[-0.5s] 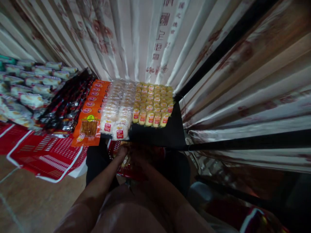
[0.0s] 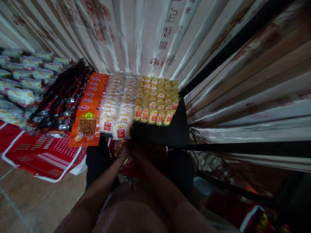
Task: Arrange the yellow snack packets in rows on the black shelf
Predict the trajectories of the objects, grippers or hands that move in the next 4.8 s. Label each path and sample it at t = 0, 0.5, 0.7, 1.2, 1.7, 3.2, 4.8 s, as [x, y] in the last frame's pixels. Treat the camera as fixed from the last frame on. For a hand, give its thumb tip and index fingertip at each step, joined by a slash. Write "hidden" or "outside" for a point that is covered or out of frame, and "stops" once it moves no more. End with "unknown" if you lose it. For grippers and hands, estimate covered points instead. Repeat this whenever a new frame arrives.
yellow snack packet: hidden [134, 150] [144, 148] [156, 138] [179, 125] [175, 110] [175, 110]
right hand: [131, 148]/[130, 143] [140, 152]/[139, 146] [146, 153]/[143, 146] [161, 143]/[163, 133] [178, 135]/[183, 125] [177, 123]/[180, 117] [144, 156]/[142, 151]

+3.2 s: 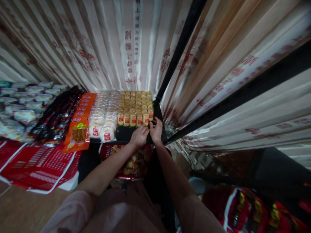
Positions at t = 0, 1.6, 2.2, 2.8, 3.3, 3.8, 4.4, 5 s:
yellow snack packet: hidden hidden [129, 150] [149, 133] [155, 120] [152, 120] stops
left hand: [147, 134]/[150, 131] [128, 159]/[131, 153] [126, 152]/[128, 143] [145, 136]/[146, 125] [153, 126]/[153, 121] [148, 127]/[151, 122] [147, 129]/[149, 124] [122, 155]/[126, 154]
right hand: [152, 123]/[155, 118] [132, 158]/[130, 154] [130, 157]/[129, 149] [148, 139]/[151, 134] [155, 124]/[157, 120] [155, 122]/[155, 118] [153, 123]/[155, 118] [126, 154]/[123, 152]

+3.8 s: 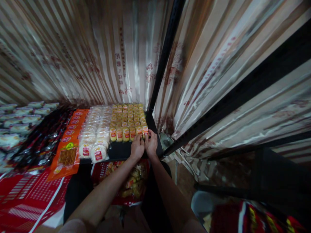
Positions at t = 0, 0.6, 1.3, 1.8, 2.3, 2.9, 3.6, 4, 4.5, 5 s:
yellow snack packet: hidden hidden hidden hidden hidden [123, 163] [124, 151] [119, 144] [122, 138] [120, 139]
left hand: [142, 141]/[144, 134] [140, 143]/[143, 137] [116, 175]/[120, 173] [106, 187]/[109, 185] [110, 178]/[112, 177] [116, 164]/[118, 164] [122, 163]/[119, 155] [115, 154]/[111, 145] [116, 153]/[116, 143] [114, 152]/[114, 142]
right hand: [147, 134]/[148, 130] [146, 136]/[148, 130] [120, 173]/[117, 171] unknown

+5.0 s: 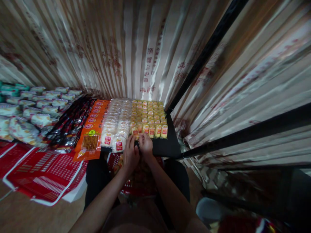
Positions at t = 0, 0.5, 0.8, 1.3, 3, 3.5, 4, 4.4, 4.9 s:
yellow snack packet: [135, 134] [144, 146] [145, 146] [137, 137] [132, 132] stops
yellow snack packet: hidden hidden hidden hidden hidden hidden [138, 165] [140, 160] [141, 144]
left hand: [135, 146]/[135, 136] [141, 148]/[139, 141] [140, 146]/[136, 146] [136, 152]/[135, 146] unknown
right hand: [141, 136]/[139, 136] [151, 144]/[148, 144] [155, 146]/[155, 140] [140, 138]/[138, 131] [146, 166]/[143, 164] [142, 166]/[141, 165] [141, 163]/[139, 164] [141, 167]/[141, 164] [143, 150]/[142, 147]

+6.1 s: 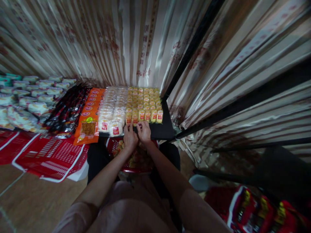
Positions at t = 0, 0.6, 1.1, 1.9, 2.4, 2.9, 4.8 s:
yellow snack packet: hidden hidden hidden [139, 143] [144, 124] [142, 119] [142, 119]
left hand: [133, 133]/[133, 124] [134, 155]/[135, 151] unknown
right hand: [138, 125]/[136, 126] [134, 151]/[133, 151] [136, 151]/[133, 150] [140, 147]/[139, 140] [145, 127]/[146, 118] [144, 121]/[144, 114] unknown

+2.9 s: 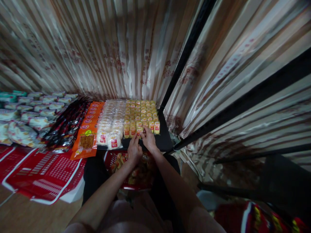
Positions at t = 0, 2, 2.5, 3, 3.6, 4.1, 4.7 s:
yellow snack packet: hidden hidden hidden [135, 162] [143, 149] [152, 137] [147, 131]
left hand: [138, 146]/[140, 135] [140, 171]/[143, 173] unknown

